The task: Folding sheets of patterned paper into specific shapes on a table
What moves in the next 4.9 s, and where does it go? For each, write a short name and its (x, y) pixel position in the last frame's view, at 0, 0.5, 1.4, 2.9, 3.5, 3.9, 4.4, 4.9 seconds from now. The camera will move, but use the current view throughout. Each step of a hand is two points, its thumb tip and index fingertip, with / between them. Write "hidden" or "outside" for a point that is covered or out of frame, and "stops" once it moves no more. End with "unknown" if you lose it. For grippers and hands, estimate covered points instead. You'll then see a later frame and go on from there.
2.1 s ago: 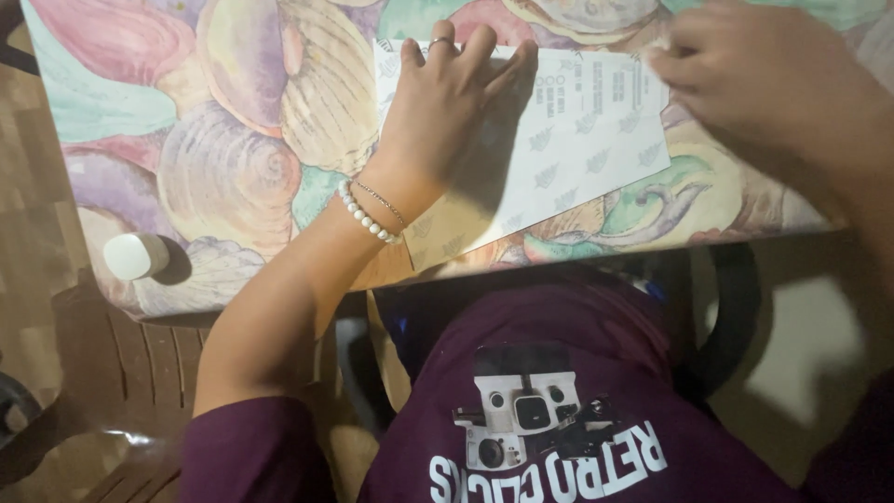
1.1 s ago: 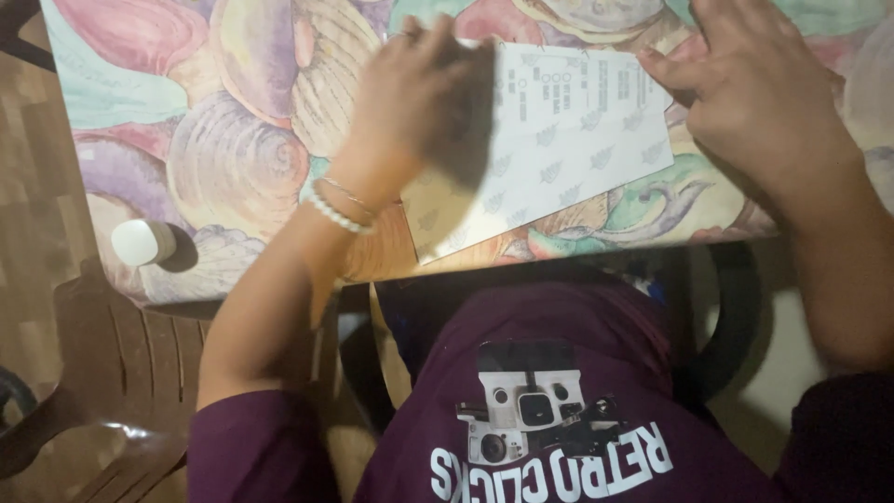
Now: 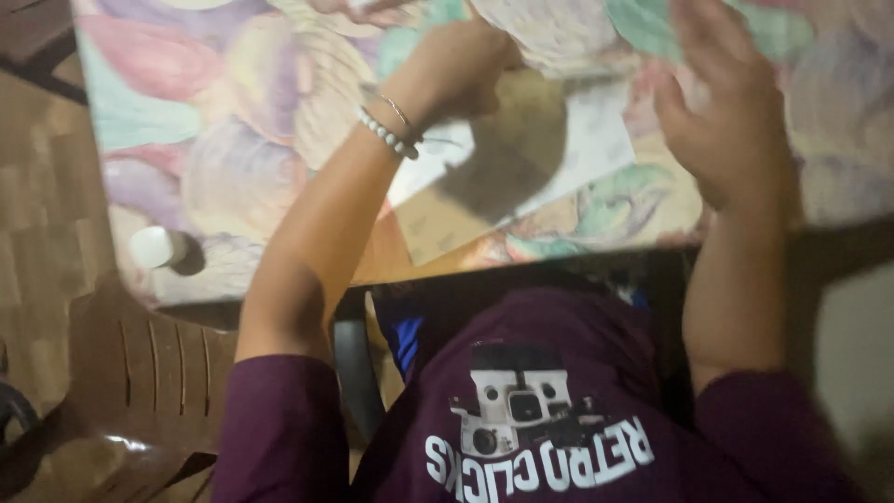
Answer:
white patterned paper sheet: (506, 161) (518, 50) (552, 155) (570, 154) (553, 167) stops
left hand: (477, 94)/(508, 87) (421, 91)/(433, 58) (398, 144)/(378, 96) (442, 220)/(448, 218) (436, 219)/(435, 222) (431, 222)/(428, 229) (428, 225)/(424, 228) (427, 226)/(420, 233)
right hand: (665, 70)/outside (568, 77)/outside (571, 101)/(467, 69) (496, 259)/(488, 228) (480, 222)/(474, 203) (510, 215)/(504, 207) (553, 208)/(542, 205) (562, 206)/(561, 202)

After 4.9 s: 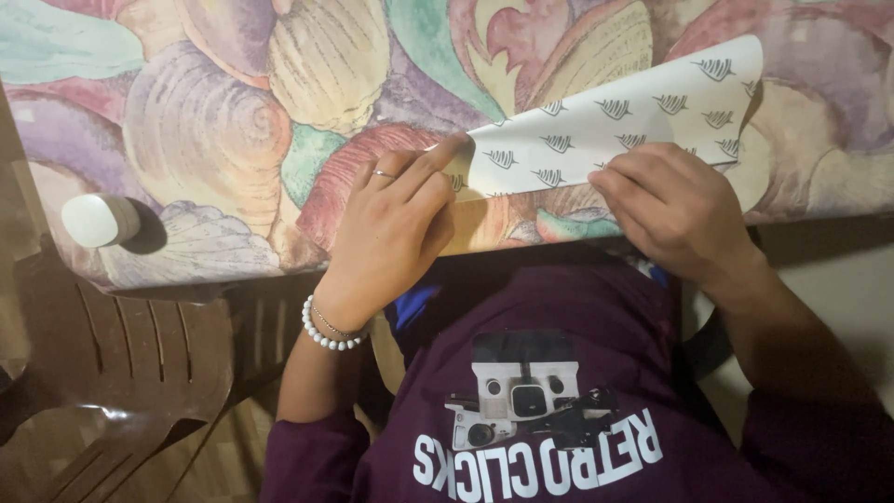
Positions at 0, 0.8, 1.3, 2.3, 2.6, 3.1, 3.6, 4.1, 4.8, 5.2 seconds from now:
left hand: (440, 201)/(432, 211) (435, 205)/(486, 181) (443, 199)/(496, 185) (441, 219)/(528, 176) (475, 222)/(509, 200) (503, 230)/(532, 189) (511, 217)/(525, 172) (525, 221)/(548, 189) (554, 223)/(540, 177) (559, 236)/(540, 181)
right hand: (599, 179)/(600, 174) (648, 169)/(643, 167) (650, 173)/(640, 171) (733, 27)/(769, 78) (655, 173)/(646, 157) (681, 171)/(654, 173) (676, 173)/(655, 170) (679, 173)/(657, 171) (570, 175)/(561, 104) (724, 26)/(748, 89)

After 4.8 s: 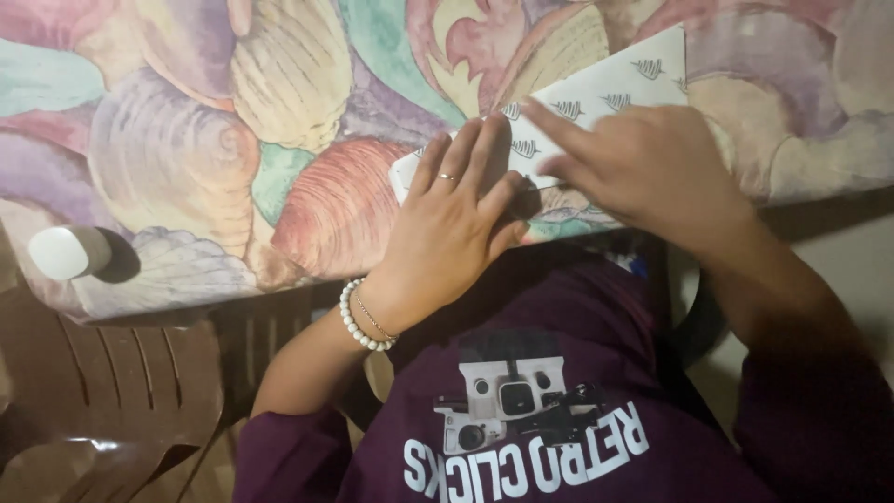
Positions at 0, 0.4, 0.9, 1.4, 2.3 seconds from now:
left hand: (529, 223)/(513, 178) (535, 235)/(513, 182) (532, 245)/(530, 188) (489, 194)/(513, 173) (442, 214)/(536, 163)
right hand: (543, 174)/(529, 106) (681, 21)/(709, 80) (626, 170)/(609, 169) (672, 158)/(639, 162) (692, 55)/(695, 45)

